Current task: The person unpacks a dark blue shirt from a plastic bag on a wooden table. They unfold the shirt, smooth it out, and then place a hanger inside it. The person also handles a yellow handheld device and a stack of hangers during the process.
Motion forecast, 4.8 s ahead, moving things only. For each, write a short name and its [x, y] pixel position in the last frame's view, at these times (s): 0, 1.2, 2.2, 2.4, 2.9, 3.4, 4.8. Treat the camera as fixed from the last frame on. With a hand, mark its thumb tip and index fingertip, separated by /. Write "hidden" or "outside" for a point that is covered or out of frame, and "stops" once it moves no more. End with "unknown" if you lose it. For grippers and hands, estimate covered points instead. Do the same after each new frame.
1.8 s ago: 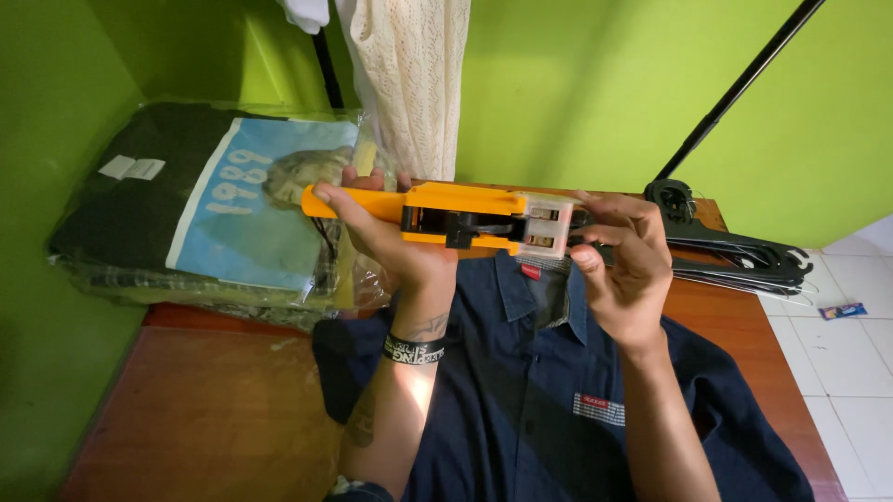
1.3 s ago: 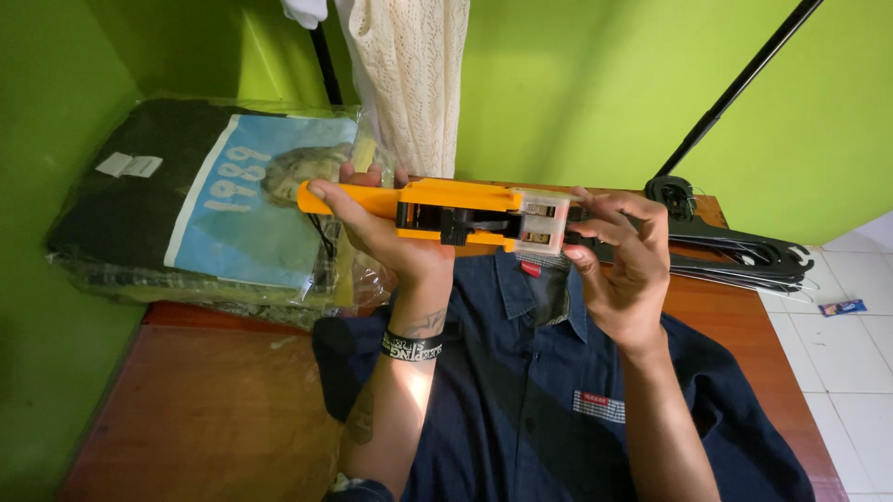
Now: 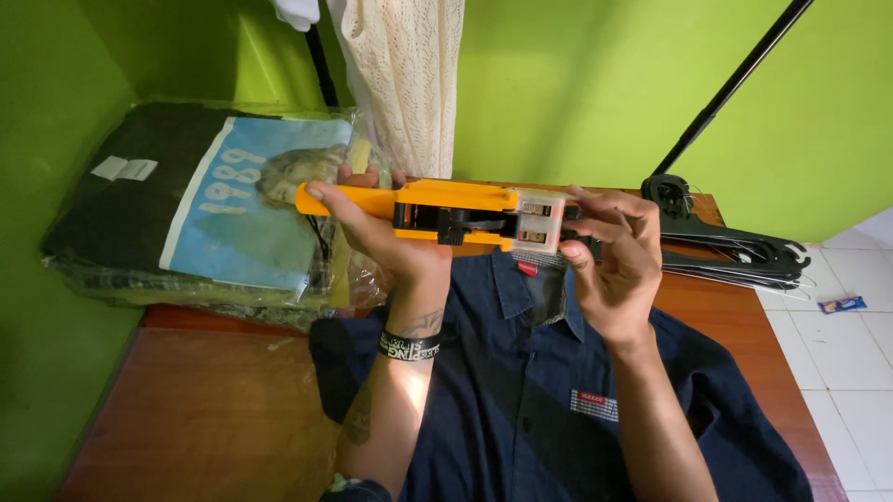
right hand: [558, 246]/[564, 225] [561, 246]/[566, 225] [558, 245]/[565, 227] [561, 248]/[564, 227] [556, 243]/[564, 225] [556, 242]/[565, 226] [579, 229]/[582, 211]

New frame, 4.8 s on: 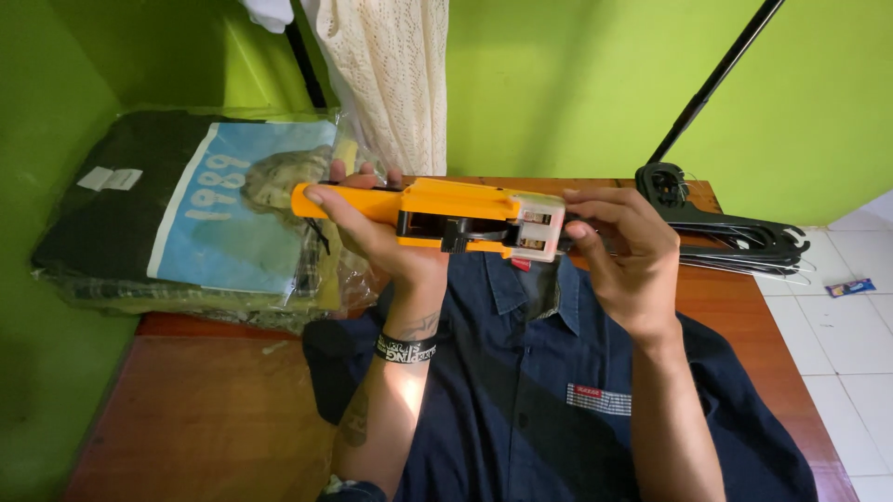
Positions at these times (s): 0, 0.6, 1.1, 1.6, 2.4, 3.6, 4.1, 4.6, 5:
left hand: [312, 200]/[339, 167] [308, 203]/[357, 185] [308, 202]/[350, 181] [304, 198]/[343, 167] stops

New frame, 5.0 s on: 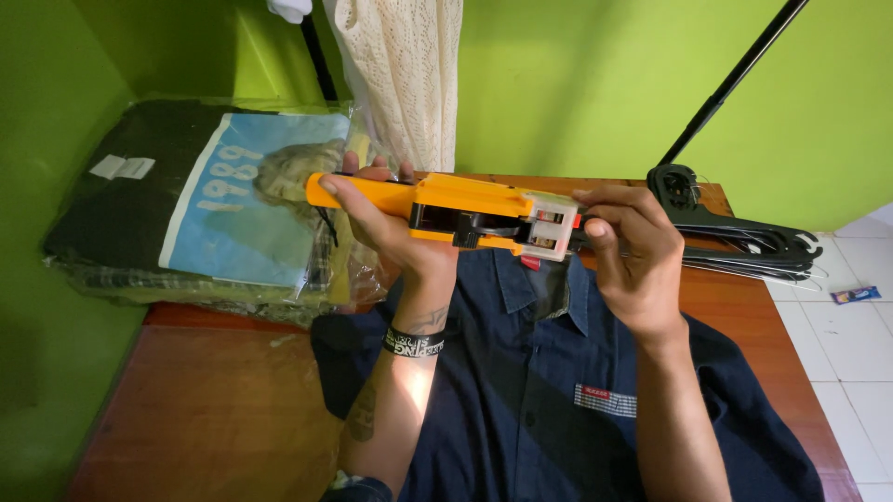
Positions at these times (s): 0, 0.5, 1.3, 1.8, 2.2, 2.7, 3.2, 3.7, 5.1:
left hand: [326, 190]/[350, 158] [327, 188]/[352, 155] [330, 187]/[351, 155] [334, 189]/[355, 155] [335, 188]/[353, 155] [330, 189]/[364, 162] [334, 187]/[363, 158] [339, 187]/[378, 169] [342, 183]/[362, 156]

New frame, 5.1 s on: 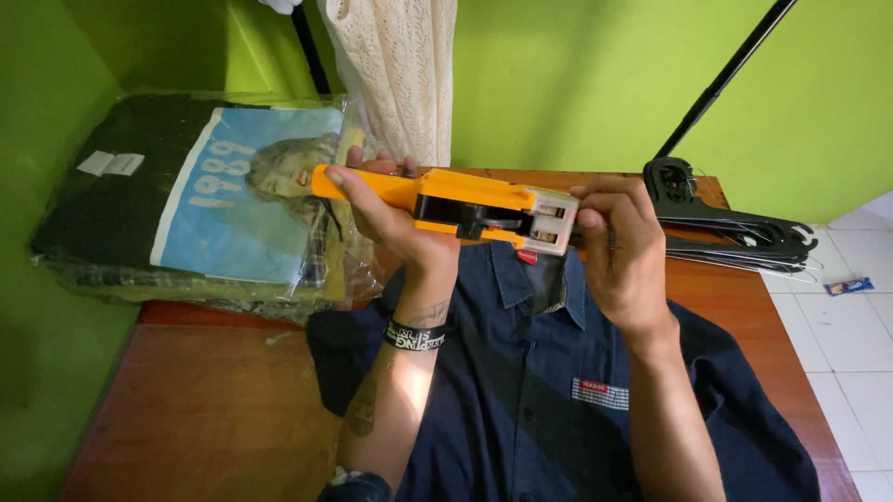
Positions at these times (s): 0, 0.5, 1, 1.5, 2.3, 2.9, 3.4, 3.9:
yellow price label gun: [469, 206] [470, 207] [470, 208] [465, 208] [604, 216] [503, 256] [513, 271] [509, 268]
left hand: [334, 178]/[354, 151] [336, 180]/[356, 151] [336, 182]/[372, 165] [331, 183]/[372, 166] [532, 279]/[534, 176] [494, 296]/[484, 298] [489, 305]/[457, 310] [463, 301]/[458, 294]
right hand: [586, 207]/[582, 209] [588, 205]/[582, 211] [600, 207]/[596, 199] [583, 213]/[586, 195] [690, 255]/[723, 182] [559, 318]/[569, 310] [509, 357]/[525, 314] [531, 369]/[528, 335]

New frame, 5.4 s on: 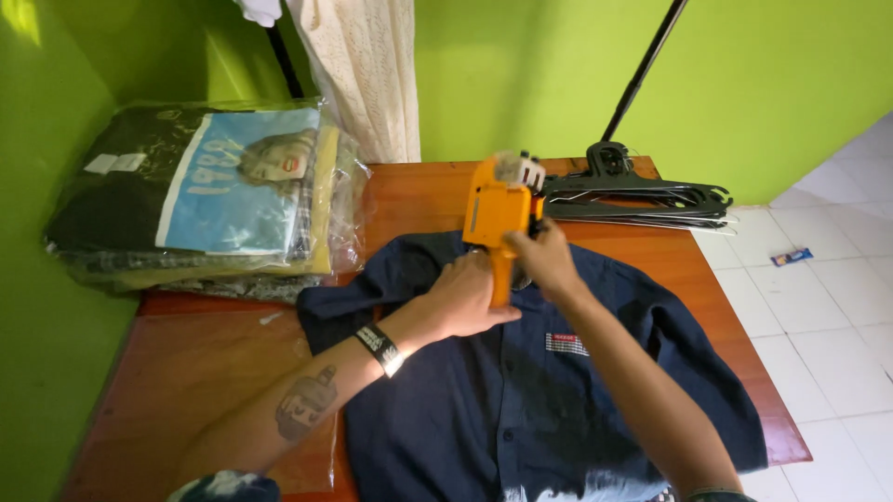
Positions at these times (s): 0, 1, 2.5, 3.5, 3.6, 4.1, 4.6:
yellow price label gun: [500, 213] [663, 258] [656, 270] stops
left hand: [510, 311]/[487, 261] [497, 300]/[497, 289] [503, 261]/[497, 258] [539, 216]/[525, 181] [537, 216]/[524, 180] [538, 212]/[524, 178] [538, 213]/[526, 170]
right hand: [507, 232]/[509, 225] [700, 235]/[684, 234] [713, 243]/[706, 230] [700, 205]/[723, 197] [700, 207]/[715, 200] stops

